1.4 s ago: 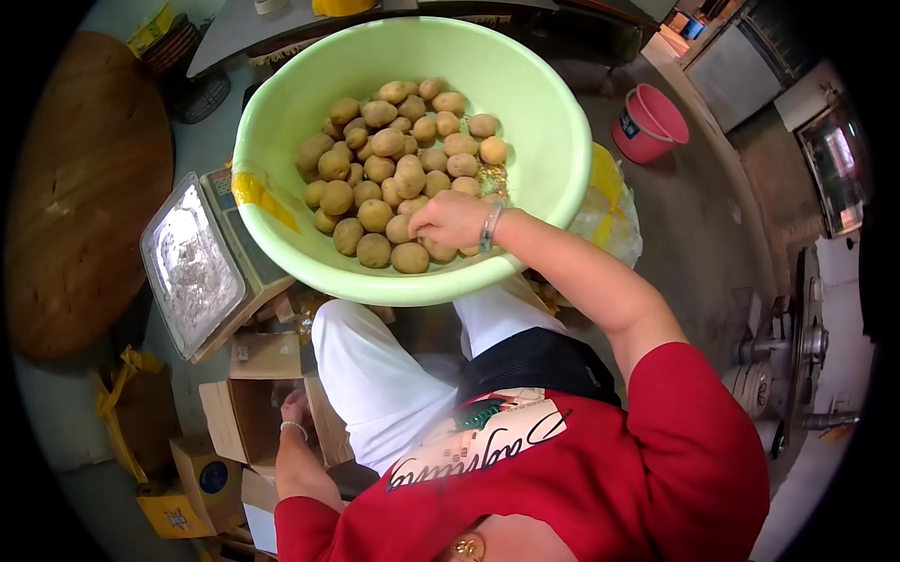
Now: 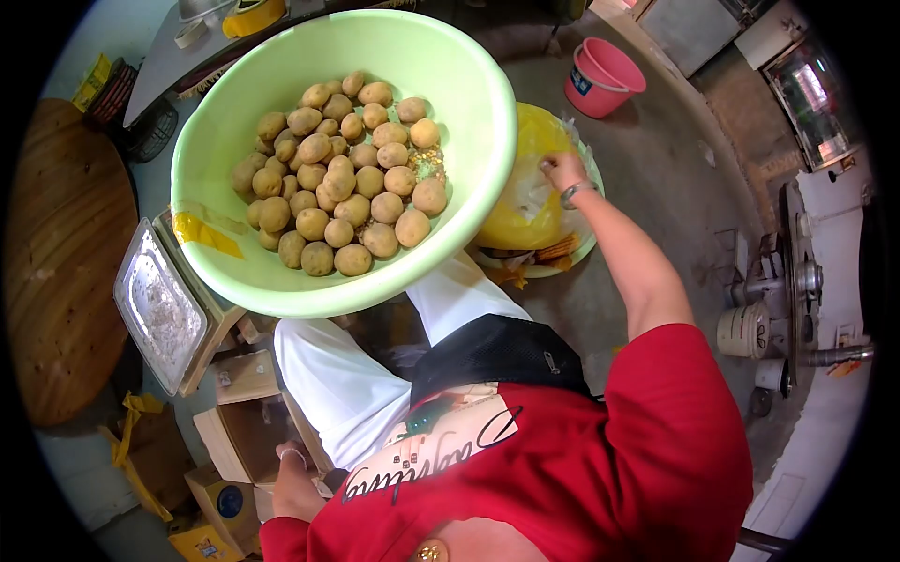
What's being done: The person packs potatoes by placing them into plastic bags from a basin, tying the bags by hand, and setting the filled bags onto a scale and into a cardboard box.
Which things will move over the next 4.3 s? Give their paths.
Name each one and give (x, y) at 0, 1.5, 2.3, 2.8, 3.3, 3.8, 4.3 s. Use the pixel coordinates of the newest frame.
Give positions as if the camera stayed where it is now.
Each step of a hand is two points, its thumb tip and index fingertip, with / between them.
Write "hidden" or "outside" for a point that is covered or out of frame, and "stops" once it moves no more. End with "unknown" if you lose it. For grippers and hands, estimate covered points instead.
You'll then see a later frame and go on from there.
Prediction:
clear plastic bag: (534, 185) (527, 134) (359, 263) (368, 305) (353, 254) (300, 174) (285, 184)
left hand: (292, 439)/(293, 441) (218, 343)/(212, 332) (309, 262)/(298, 263) (358, 297)/(356, 297) (308, 295)/(282, 275) (262, 243)/(252, 251) (225, 210)/(231, 203)
right hand: (545, 167)/(544, 167) (574, 27)/(526, 37) (422, 217)/(397, 215) (388, 292)/(343, 288) (410, 216)/(414, 204) (329, 151)/(331, 133) (338, 161)/(324, 148)

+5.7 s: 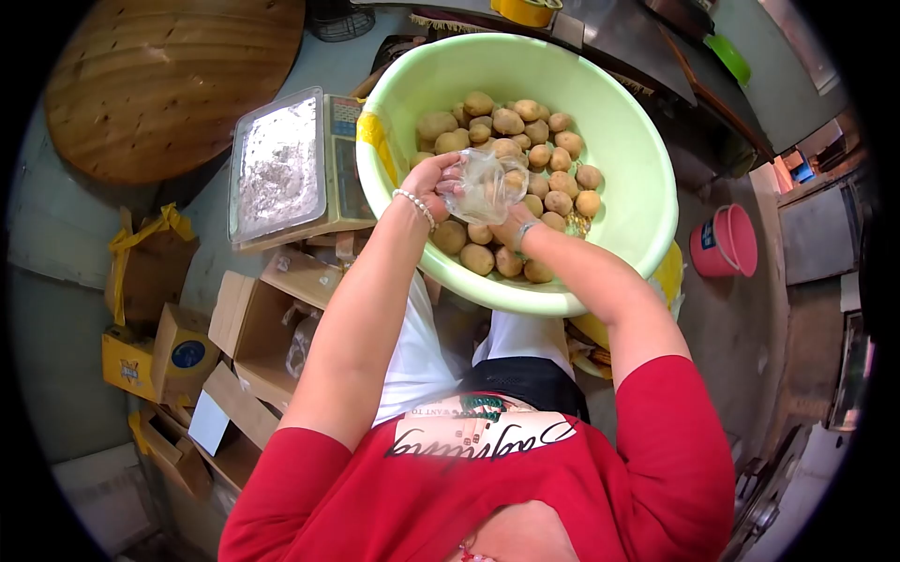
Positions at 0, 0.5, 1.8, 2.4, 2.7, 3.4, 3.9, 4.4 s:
clear plastic bag: (487, 184) (501, 218) (497, 230) (511, 220) (507, 221) (503, 240) (507, 232) (331, 102)
brown potato: (553, 225) (579, 203) (480, 227) (515, 235) (507, 242) (499, 247) (502, 245) (333, 142)
left hand: (456, 153)/(462, 159) (469, 182)/(473, 194) (464, 193)/(457, 191) (474, 188)/(473, 185) (465, 182)/(463, 178) (517, 208)/(514, 196) (526, 189)/(521, 171) (301, 22)/(303, 10)
right hand: (496, 223)/(487, 211) (586, 217)/(581, 198) (526, 223)/(529, 232) (549, 193)/(537, 166) (555, 206)/(545, 196) (520, 233)/(514, 208) (543, 226)/(536, 196) (572, 267)/(567, 257)

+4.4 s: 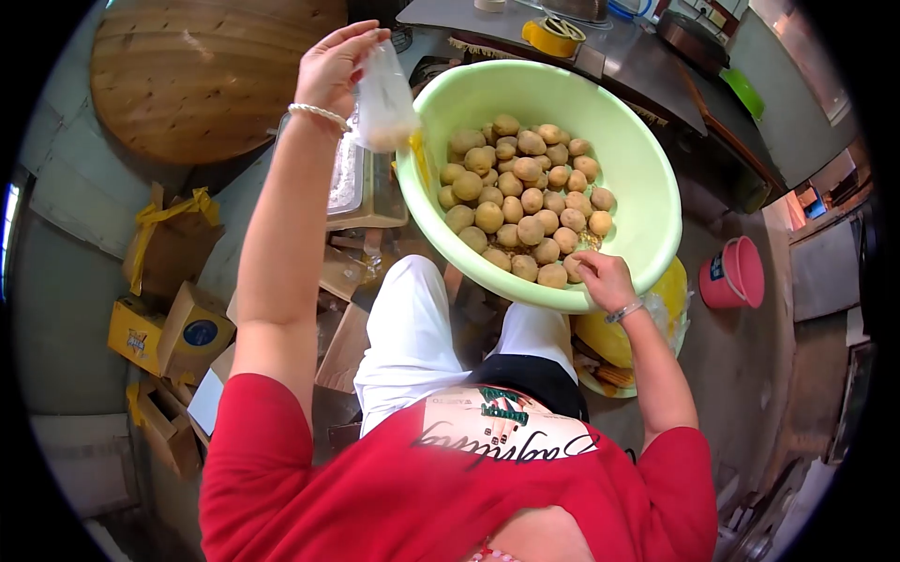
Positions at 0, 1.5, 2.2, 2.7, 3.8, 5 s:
clear plastic bag: (382, 104) (341, 175) (338, 173) (338, 173) (338, 173) (345, 150)
brown potato: (385, 135) (323, 155) (323, 155) (323, 155) hidden hidden
left hand: (373, 32)/(375, 22) (346, 251)/(339, 234) (352, 292)/(343, 276) (352, 317)/(347, 307) (342, 241)/(313, 211) (389, 170)/(376, 138)

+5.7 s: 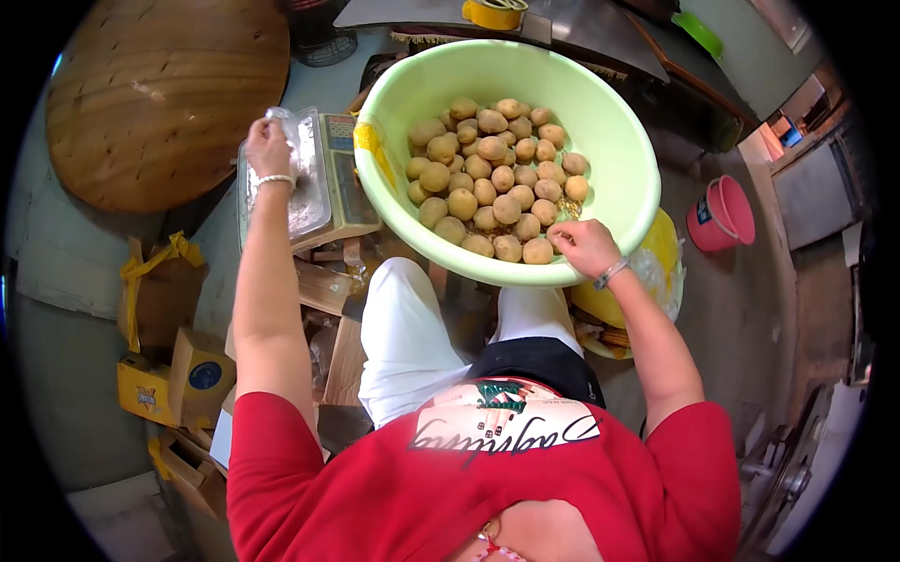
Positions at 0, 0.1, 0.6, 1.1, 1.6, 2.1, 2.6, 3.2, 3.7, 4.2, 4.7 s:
clear plastic bag: (292, 146) (291, 141) (483, 181) (499, 218) (491, 222) (497, 216) (493, 221) (481, 226) (481, 215) (493, 221) (441, 206)
brown potato: hidden (297, 171) (474, 207) (496, 230) (488, 229) (487, 227) (483, 228) (473, 231) (472, 224) hidden hidden
left hand: (276, 118)/(279, 122) (265, 98)/(269, 101) (475, 127)/(473, 139) (503, 181)/(495, 184) (515, 194)/(518, 182) (510, 212)/(509, 174) (488, 189)/(494, 188) (471, 206)/(475, 205) (470, 180)/(466, 178) (484, 216)/(482, 210) (436, 145)/(431, 160)
right hand: (559, 241)/(557, 238) (560, 240)/(558, 237) (561, 242)/(558, 237) (498, 202)/(494, 200) (495, 213)/(492, 210) (503, 175)/(492, 192) (498, 205)/(490, 200) (491, 212)/(486, 208) (495, 193)/(485, 188) (494, 193)/(491, 194) (508, 167)/(501, 173)

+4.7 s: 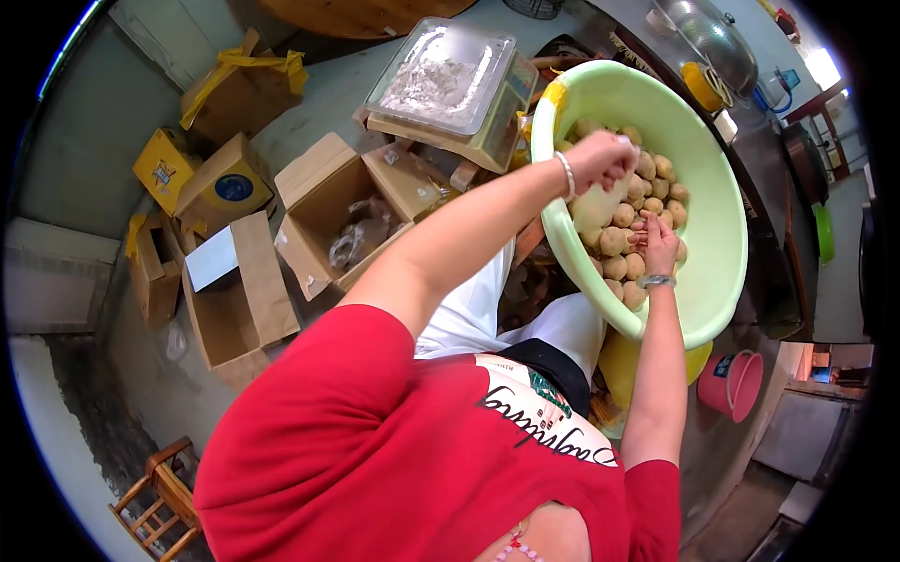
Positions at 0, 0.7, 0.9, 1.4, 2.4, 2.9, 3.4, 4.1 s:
clear plastic bag: (596, 201) (352, 195) (346, 202) (363, 239) stops
left hand: (637, 155)/(625, 162) (368, 143)/(360, 165) (351, 170)/(339, 187) (370, 253)/(371, 253) (359, 254)/(358, 249) (381, 239)/(376, 245) (371, 270)/(374, 259) (371, 280)/(366, 260)
right hand: (653, 213)/(641, 212) (635, 221)/(626, 225) (630, 226)/(621, 230) (613, 243)/(608, 252) (607, 250)/(603, 254) (605, 247)/(601, 250) (608, 246)/(604, 250) (701, 369)/(700, 362)

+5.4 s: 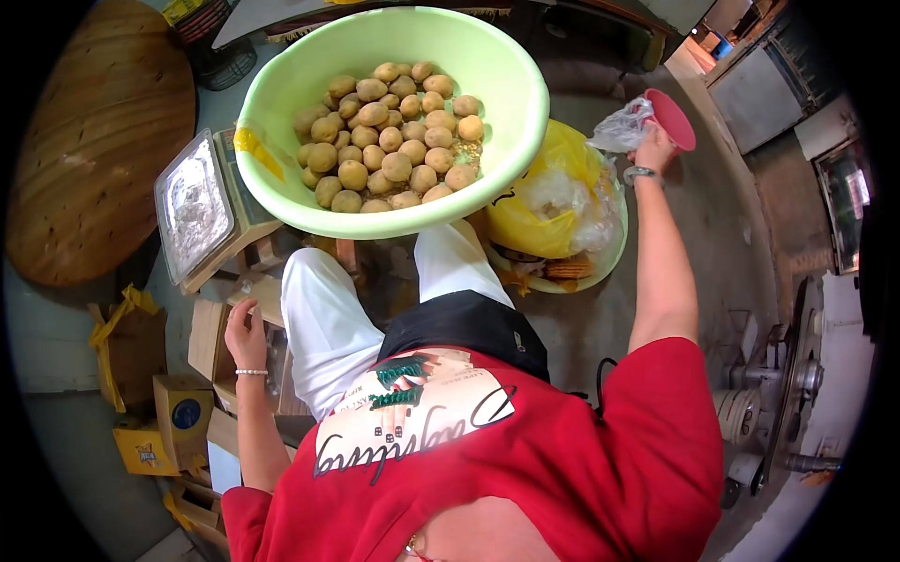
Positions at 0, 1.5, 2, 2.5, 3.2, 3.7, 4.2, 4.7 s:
clear plastic bag: (620, 128) (307, 251) (279, 241) (313, 238) (290, 165) (345, 138) (363, 153) (369, 170)
left hand: (255, 311)/(252, 302) (277, 216)/(282, 208) (287, 219)/(297, 213) (266, 234)/(278, 224) (287, 160)/(288, 167) (322, 142)/(322, 142) (342, 142)/(330, 156) (353, 159)/(342, 176)
right hand: (645, 126)/(638, 122) (333, 220)/(339, 215) (320, 243)/(327, 229) (337, 178)/(334, 188) (284, 119)/(275, 105) (401, 124)/(395, 122) (459, 161)/(458, 156) (459, 192)/(462, 177)

